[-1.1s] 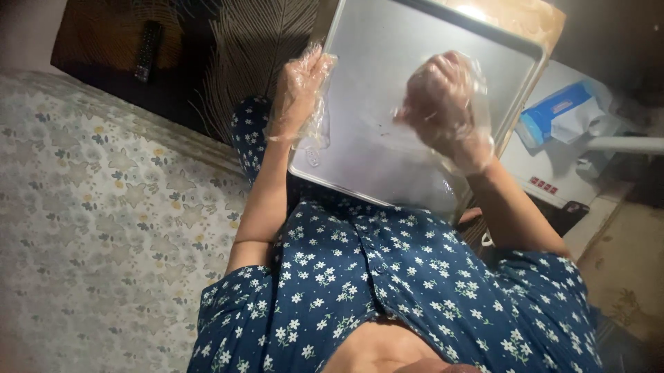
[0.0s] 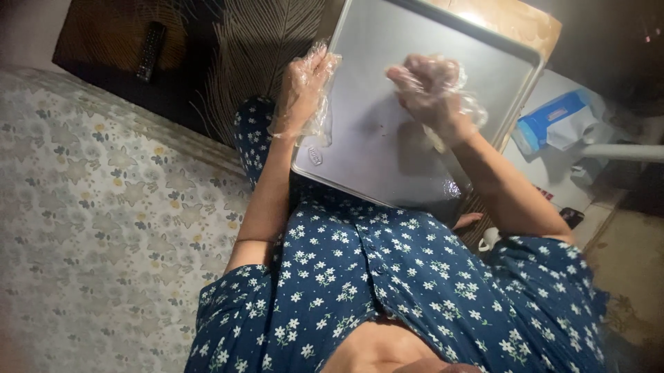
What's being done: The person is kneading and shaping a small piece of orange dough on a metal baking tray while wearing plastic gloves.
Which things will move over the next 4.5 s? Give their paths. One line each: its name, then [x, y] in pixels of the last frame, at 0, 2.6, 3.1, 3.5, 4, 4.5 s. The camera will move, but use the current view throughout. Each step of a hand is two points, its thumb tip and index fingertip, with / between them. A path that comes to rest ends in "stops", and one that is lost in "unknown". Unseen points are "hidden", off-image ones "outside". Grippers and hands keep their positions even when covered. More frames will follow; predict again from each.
orange dough: hidden [415, 107] [398, 102] [414, 103] [397, 126] [418, 95]
left hand: [333, 59]/[322, 77] [330, 58]/[332, 58] [333, 60]/[331, 69] [333, 55]/[328, 49] [333, 60]/[331, 71] [331, 56]/[322, 70]
right hand: [391, 74]/[410, 90] [401, 134]/[410, 123] [402, 104]/[380, 97] [426, 86]/[429, 91] [371, 134]/[390, 116] [385, 88]/[412, 109]

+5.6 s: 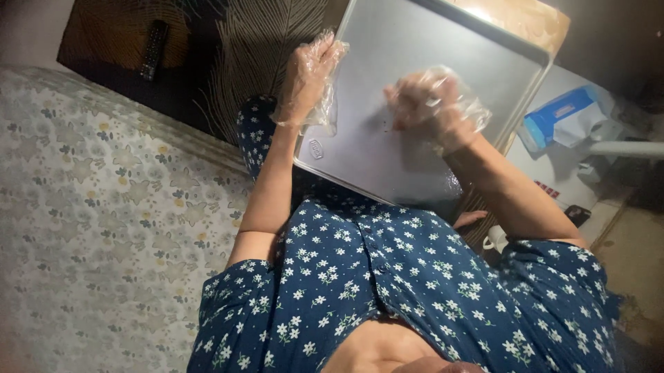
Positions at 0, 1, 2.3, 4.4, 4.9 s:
orange dough: [403, 114] [408, 112] [431, 116] [430, 105] [402, 107]
left hand: [340, 56]/[333, 45] [340, 57]/[338, 47] [342, 50]/[341, 53] [326, 59]/[336, 45] [332, 55]/[334, 42]
right hand: [415, 98]/[425, 114] [386, 109]/[408, 109] [422, 76]/[412, 94] [419, 69]/[427, 102] [386, 122]/[393, 93]

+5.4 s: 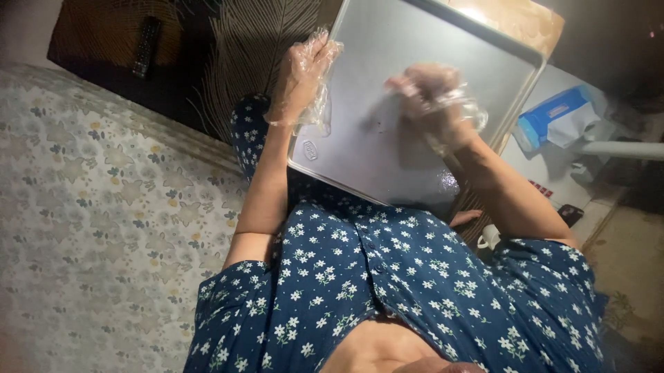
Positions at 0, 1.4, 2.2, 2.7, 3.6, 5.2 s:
orange dough: [417, 85] [416, 101] [417, 95] [417, 91] [433, 81] [416, 77]
metal baking tray: [414, 97] [416, 96] [423, 88] [423, 88] [419, 94] [418, 81]
left hand: [327, 54]/[326, 45] [337, 38]/[320, 59] [344, 23]/[346, 19] [342, 24]/[326, 44] [339, 32]/[344, 33] [340, 19]/[335, 33]
right hand: [461, 100]/[446, 92] [399, 114]/[415, 107] [399, 85]/[420, 89] [405, 102]/[420, 87] [451, 147]/[464, 83] [402, 94]/[408, 89]

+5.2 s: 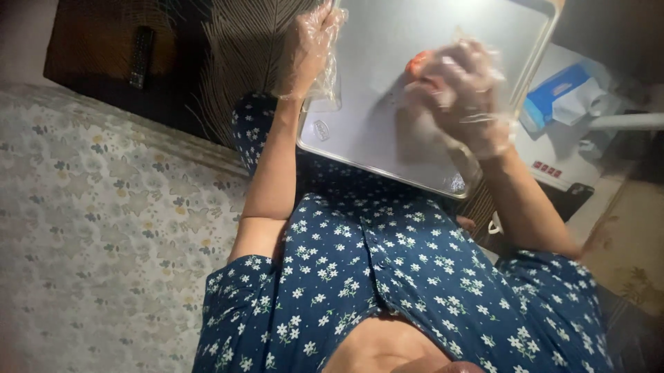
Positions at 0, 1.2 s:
right hand: [407, 84]/[413, 79] [399, 86]/[414, 60]

